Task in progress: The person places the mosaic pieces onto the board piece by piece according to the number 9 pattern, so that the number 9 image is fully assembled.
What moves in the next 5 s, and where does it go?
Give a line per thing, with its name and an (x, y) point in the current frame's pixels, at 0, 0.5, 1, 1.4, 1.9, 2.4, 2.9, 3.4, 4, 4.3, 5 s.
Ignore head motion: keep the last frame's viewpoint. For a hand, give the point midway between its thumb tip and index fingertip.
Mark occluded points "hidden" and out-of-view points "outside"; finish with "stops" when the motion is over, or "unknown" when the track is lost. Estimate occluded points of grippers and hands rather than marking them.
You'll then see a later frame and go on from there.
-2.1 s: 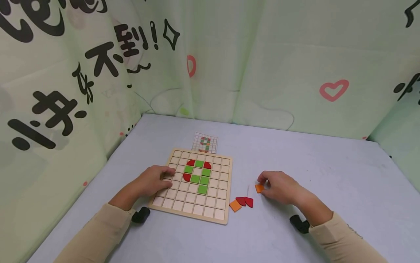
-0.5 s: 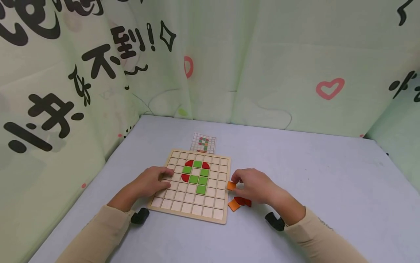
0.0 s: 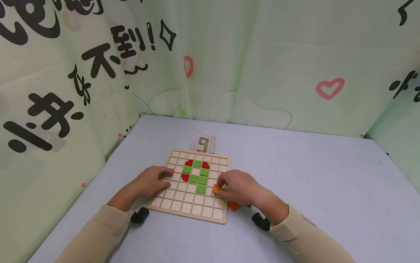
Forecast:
orange square tile: (217, 189) (208, 195) (203, 199) (201, 199) stops
right hand: (224, 190) (215, 195) (211, 198) (209, 199) (208, 199) (207, 199) (207, 199) (206, 199) (207, 197) stops

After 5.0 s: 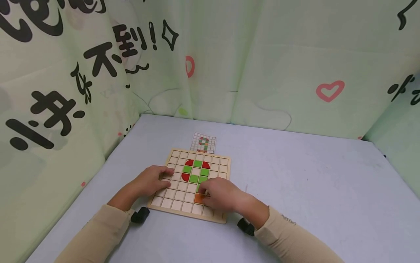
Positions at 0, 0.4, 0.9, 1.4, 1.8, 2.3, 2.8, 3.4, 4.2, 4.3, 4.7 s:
red quarter-circle tile: hidden hidden (248, 204) (248, 204) (248, 204) (247, 198) (246, 195) (248, 192) stops
right hand: (207, 196) (218, 189) (235, 187) (240, 190) (244, 193) (250, 196) (250, 194) (250, 191) stops

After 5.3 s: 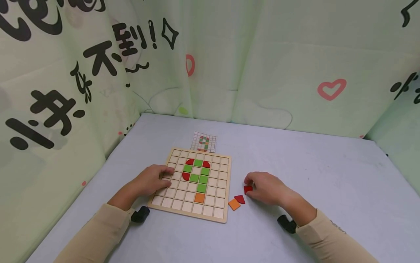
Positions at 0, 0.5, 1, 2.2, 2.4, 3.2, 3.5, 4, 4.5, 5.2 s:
red quarter-circle tile: (248, 189) (247, 189) (238, 188) (206, 205) (203, 207) (202, 208) (201, 207) (199, 208) stops
right hand: (252, 188) (249, 188) (241, 187) (210, 205) (209, 207) (207, 207) (206, 207) (206, 206) (204, 206) (200, 205)

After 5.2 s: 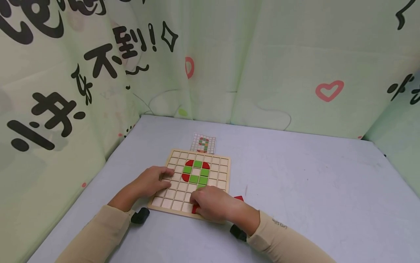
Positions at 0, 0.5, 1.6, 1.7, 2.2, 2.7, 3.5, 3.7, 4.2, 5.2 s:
orange square tile: hidden hidden hidden hidden (233, 206) (233, 204) (233, 202) (233, 201) (233, 199) (227, 196)
right hand: (200, 205) (201, 206) (216, 196) (218, 195) (233, 195) (236, 199) (238, 200) (238, 199) (237, 198) (231, 195)

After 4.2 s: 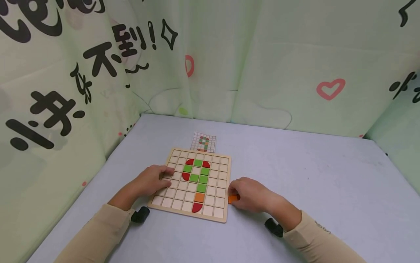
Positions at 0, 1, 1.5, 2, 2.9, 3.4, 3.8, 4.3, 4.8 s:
orange square tile: (233, 198) (227, 195) (222, 194) (214, 196) (198, 200) (193, 201) (192, 203) (190, 205) (187, 206)
right hand: (238, 197) (231, 195) (226, 193) (218, 195) (202, 199) (198, 200) (197, 200) (195, 201) (193, 202)

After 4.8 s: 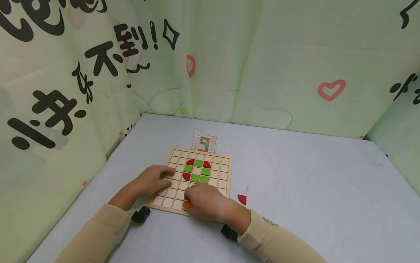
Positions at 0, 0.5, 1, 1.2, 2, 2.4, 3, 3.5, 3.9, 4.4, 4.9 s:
right hand: (194, 202) (193, 203) (193, 205) (193, 205) (194, 205) (195, 204) (197, 202) (212, 195) (226, 190) (238, 195) (242, 197)

